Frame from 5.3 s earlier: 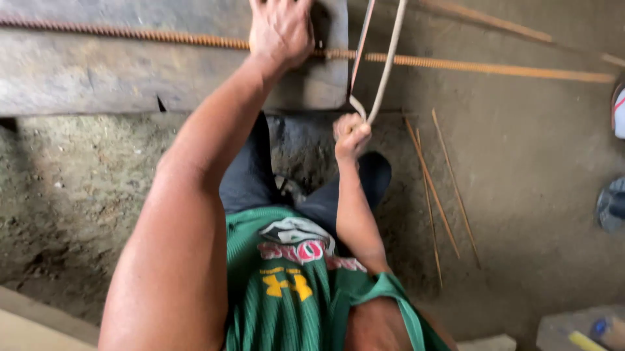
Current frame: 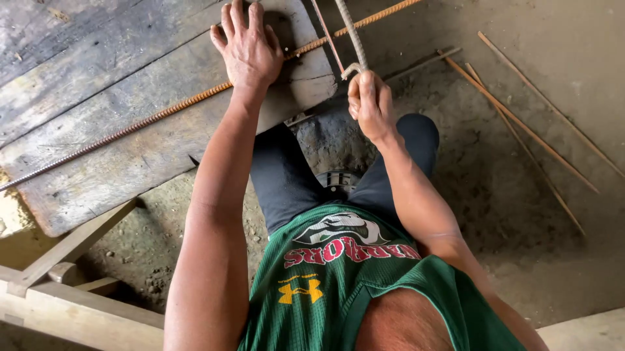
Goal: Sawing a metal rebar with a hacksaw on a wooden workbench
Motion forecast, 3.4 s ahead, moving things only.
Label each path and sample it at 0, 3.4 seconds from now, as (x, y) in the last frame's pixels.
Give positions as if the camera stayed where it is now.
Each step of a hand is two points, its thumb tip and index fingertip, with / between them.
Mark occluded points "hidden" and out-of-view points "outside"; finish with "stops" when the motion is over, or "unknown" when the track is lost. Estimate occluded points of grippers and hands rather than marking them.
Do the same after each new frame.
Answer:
left hand: (267, 31)/(256, 8) (264, 26)/outside
right hand: (364, 77)/(354, 99) (375, 79)/(365, 73)

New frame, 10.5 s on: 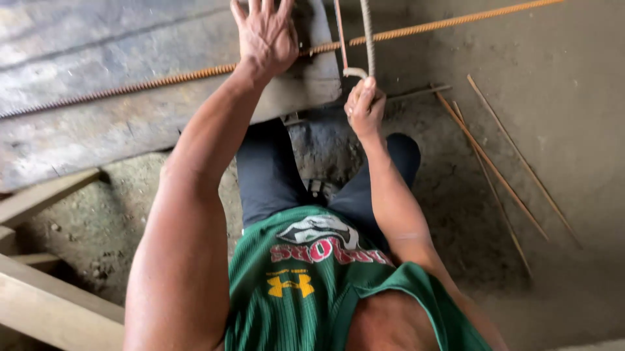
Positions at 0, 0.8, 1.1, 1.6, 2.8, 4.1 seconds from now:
hacksaw with bent rebar frame: (354, 27) outside outside (358, 47) (362, 56) outside
right hand: (372, 80)/(362, 101) (370, 81)/(352, 107) (375, 73)/(360, 94) (391, 138)/(371, 154) (372, 153)/(372, 150) (381, 74)/(362, 62)

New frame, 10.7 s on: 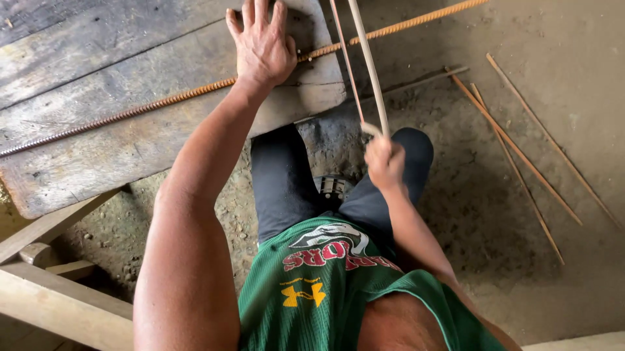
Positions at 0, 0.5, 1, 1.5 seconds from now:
hacksaw with bent rebar frame: (358, 54) outside (347, 47) outside
left hand: (287, 44)/(279, 9) (280, 38)/(269, 3) (279, 35)/outside (280, 35)/outside
right hand: (379, 142)/(365, 126) (365, 94)/(344, 108) (366, 148)/(362, 152) (358, 99)/(355, 89)

